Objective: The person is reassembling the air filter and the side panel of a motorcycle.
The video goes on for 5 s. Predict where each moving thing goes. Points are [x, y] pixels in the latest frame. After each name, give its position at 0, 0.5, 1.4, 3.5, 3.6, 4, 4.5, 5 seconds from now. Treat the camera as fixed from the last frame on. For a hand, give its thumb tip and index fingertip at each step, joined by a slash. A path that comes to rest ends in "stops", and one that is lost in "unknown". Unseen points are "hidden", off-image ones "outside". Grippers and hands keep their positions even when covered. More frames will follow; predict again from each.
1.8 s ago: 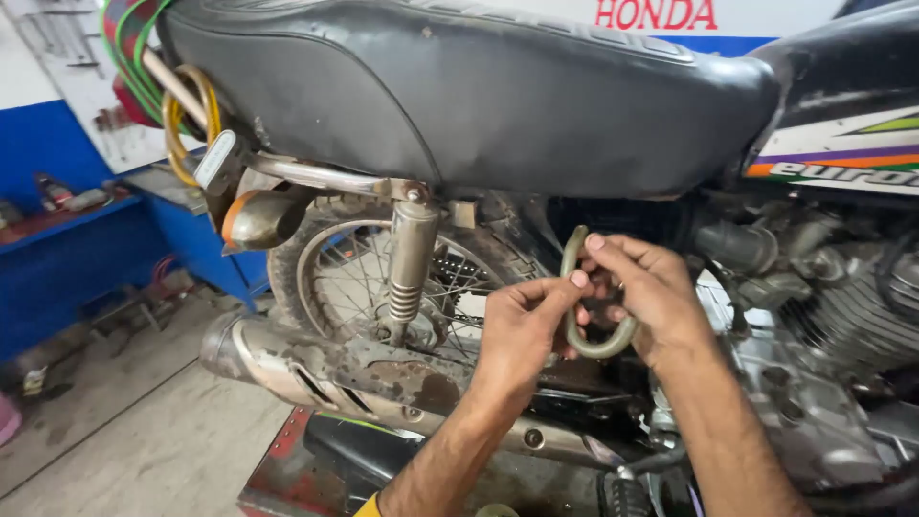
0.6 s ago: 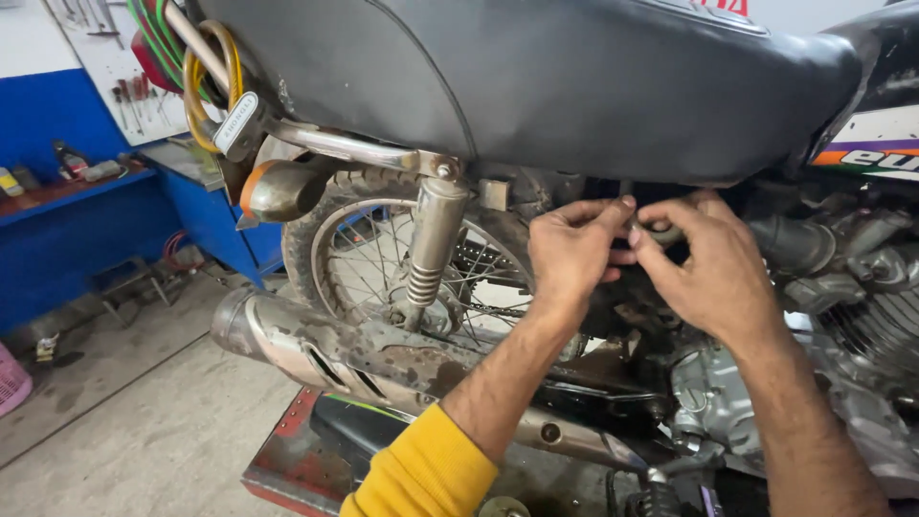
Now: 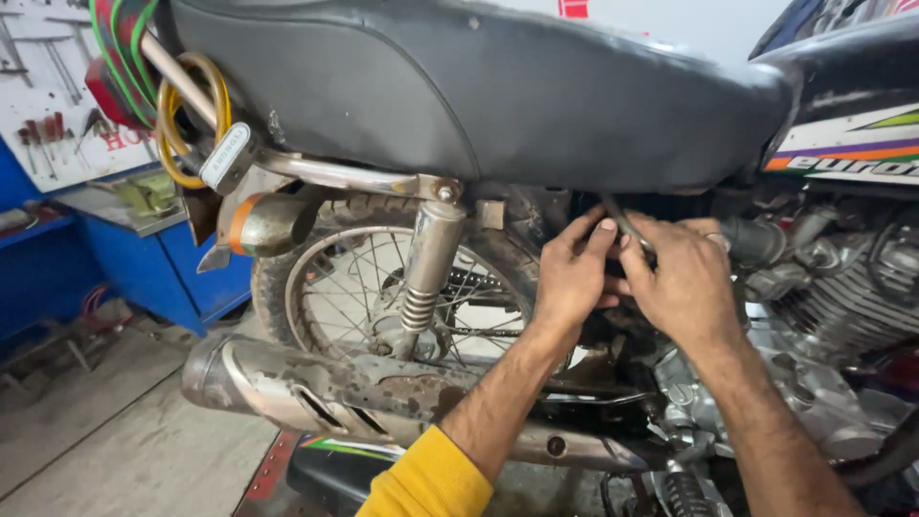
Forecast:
grey rubber hose: [626, 227] [605, 208] [598, 207] [614, 247] [614, 247] [614, 247] [614, 247] [630, 238]
foam air filter: hidden hidden hidden outside outside [588, 484] [815, 412] [760, 285]
left hand: [611, 222]/[608, 211] [606, 221]/[600, 207] [604, 233]/[598, 226] outside/[496, 513] outside/[488, 511] [514, 427]/[525, 419] [715, 346]/[729, 312] [651, 251]/[625, 247]
right hand: [622, 241]/[617, 221] [607, 230]/[612, 224] [614, 220]/[624, 236] unknown

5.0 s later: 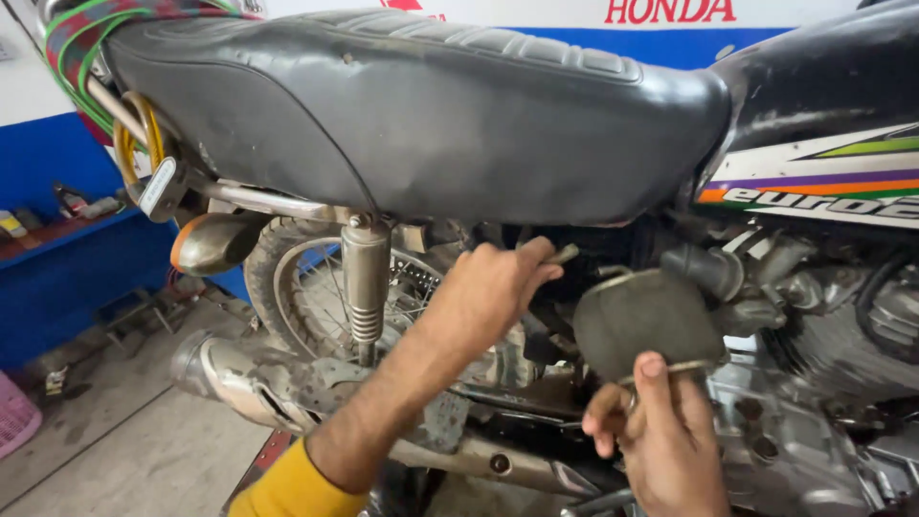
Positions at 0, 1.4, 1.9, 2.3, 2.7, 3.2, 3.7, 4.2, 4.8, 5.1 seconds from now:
grey rubber hose: [557, 256] [518, 254] [520, 252] [522, 256] [523, 256] [520, 259] [518, 247] stops
foam air filter: [648, 327] [601, 317] [607, 325] [600, 326] [603, 340] [583, 350] [557, 354] [546, 355] [531, 358] [539, 357]
left hand: [559, 276]/[538, 269] [529, 297]/[523, 271] [532, 296]/[517, 277] [522, 300]/[522, 280] [525, 262]/[536, 300] [524, 259]/[521, 296] [517, 256]/[517, 299] [510, 260]/[507, 301] [511, 264]/[495, 303] [512, 266]/[487, 295]
right hand: [653, 364]/[638, 397] [564, 356]/[558, 417] [570, 359]/[562, 389] [560, 364]/[566, 402] [577, 377]/[573, 415] [588, 409]/[617, 293] [555, 414]/[575, 309] [536, 424]/[584, 310] [527, 411]/[544, 313] [536, 418]/[553, 309]

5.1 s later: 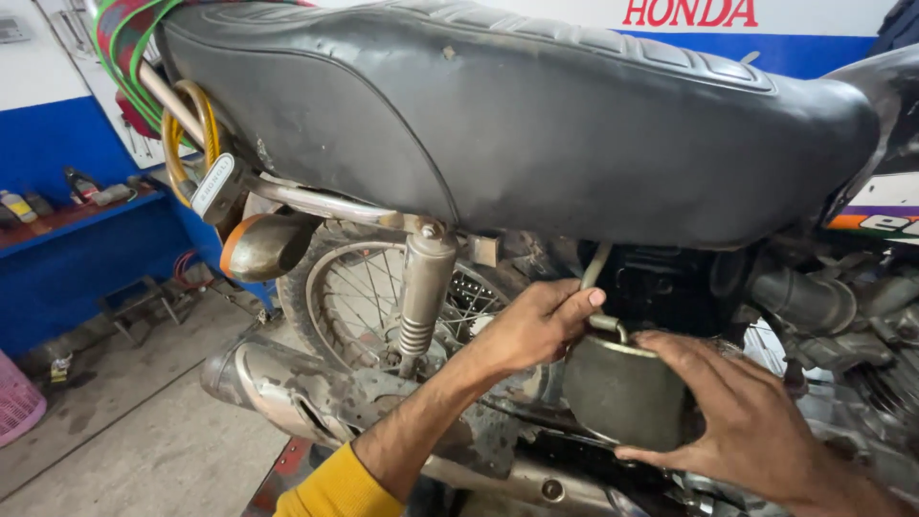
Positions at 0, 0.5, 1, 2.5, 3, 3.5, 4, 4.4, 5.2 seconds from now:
grey rubber hose: [592, 273] [612, 304] [614, 290] [618, 279] [597, 261] [593, 260] [613, 268] stops
foam air filter: [625, 392] [688, 359] [708, 320] [690, 300] [689, 302] [695, 300] [682, 293] [688, 285] [684, 284]
left hand: [602, 293]/[570, 322] [595, 316]/[619, 290] [625, 302]/[626, 278] [614, 290]/[612, 276] [616, 276]/[608, 301] [610, 271]/[609, 281] [604, 254]/[601, 266] [609, 259]/[610, 284] [642, 297]/[628, 289]
right hand: [619, 458]/[645, 341] [741, 383]/[709, 317] [776, 364]/[808, 354] [727, 346]/[755, 324] [723, 352]/[748, 330] [731, 341]/[763, 326] [719, 327]/[737, 304] [723, 320]/[744, 301] [731, 308]/[731, 300]

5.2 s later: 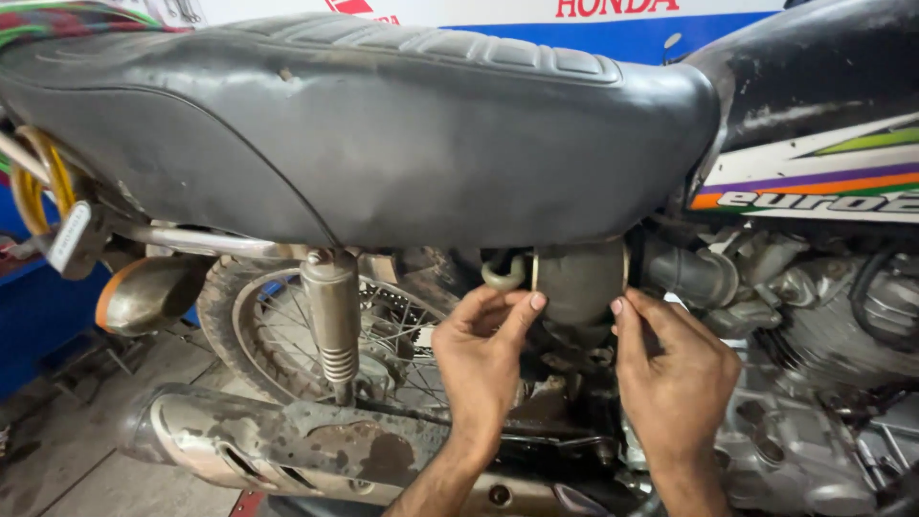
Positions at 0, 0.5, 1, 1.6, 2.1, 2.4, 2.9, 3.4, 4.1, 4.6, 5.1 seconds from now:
grey rubber hose: [500, 279] [500, 279] [500, 279] [500, 279] [516, 272] [504, 268] [501, 274] [501, 274] [501, 274] [513, 275] [516, 270]
left hand: [542, 301]/[528, 294] [542, 293]/[528, 288] [543, 286]/[527, 297] [537, 289]/[509, 292] [506, 266]/[522, 279] [515, 265]/[527, 281] [536, 288]/[524, 283] [546, 302]/[532, 286] [544, 293]/[537, 274] [511, 253]/[507, 261] [508, 254]/[508, 258]
right hand: [626, 301]/[626, 293] [630, 297]/[630, 293] [628, 288]/[628, 287] [633, 284]/[633, 286] [633, 284]/[634, 276] [631, 285]/[635, 278] [628, 292]/[634, 283] [629, 289]/[632, 283] [637, 288]/[634, 297] stops

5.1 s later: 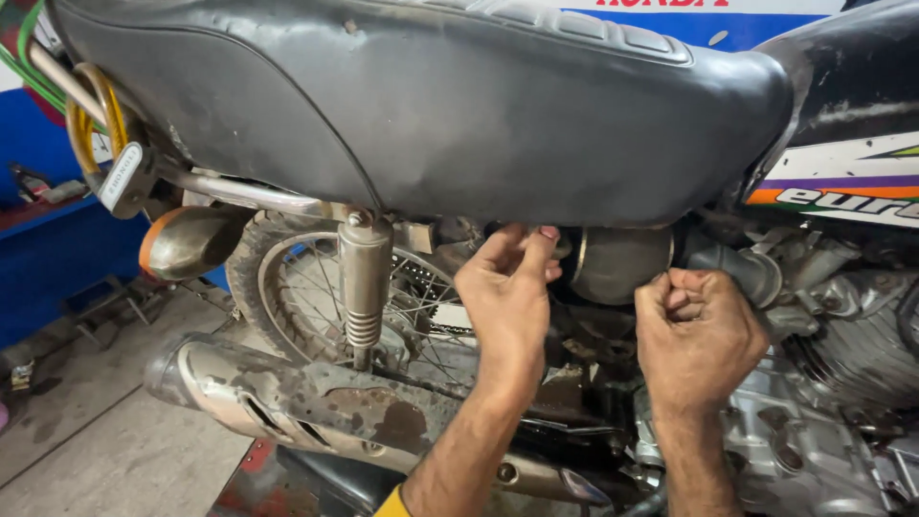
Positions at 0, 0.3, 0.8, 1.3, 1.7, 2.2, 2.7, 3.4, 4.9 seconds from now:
left hand: [550, 230]/[549, 235] [541, 234]/[530, 232] [570, 290]/[568, 276] [578, 293]/[573, 266] [584, 289]/[580, 272] [585, 292]/[583, 279] [573, 328]/[573, 283] outside outside
right hand: [674, 285]/[674, 288] [669, 286]/[669, 288] [678, 282]/[674, 291] [678, 281]/[674, 288] [676, 334]/[679, 332] [668, 476]/[664, 475] outside outside outside

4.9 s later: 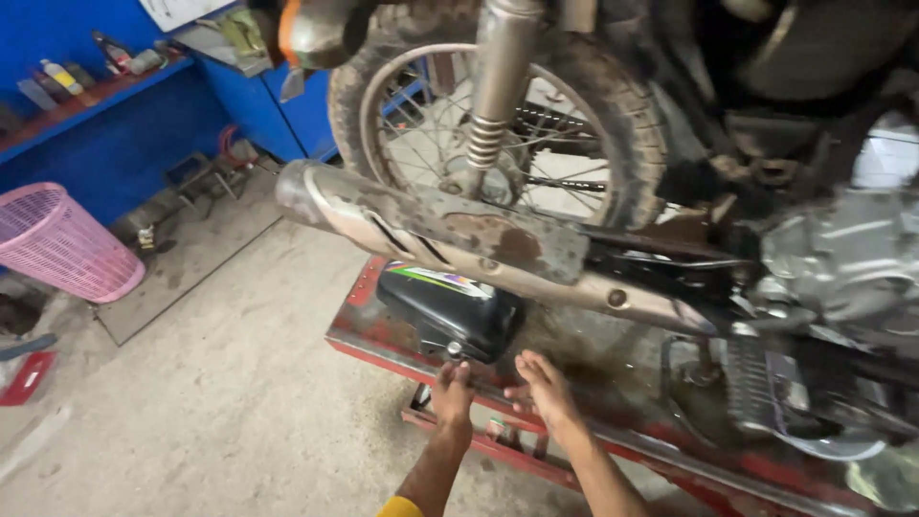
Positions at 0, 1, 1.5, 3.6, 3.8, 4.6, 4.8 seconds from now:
black cloth rag: outside outside outside outside outside [660, 483] [607, 436]
left hand: [464, 368]/[454, 365] [557, 389]/[558, 382] [780, 489]/[773, 474] outside outside [688, 423]/[674, 399] [601, 363]/[617, 391]
right hand: [520, 363]/[523, 354] [586, 376]/[584, 370] [820, 504]/[811, 497] outside outside outside [729, 502]/[710, 486]

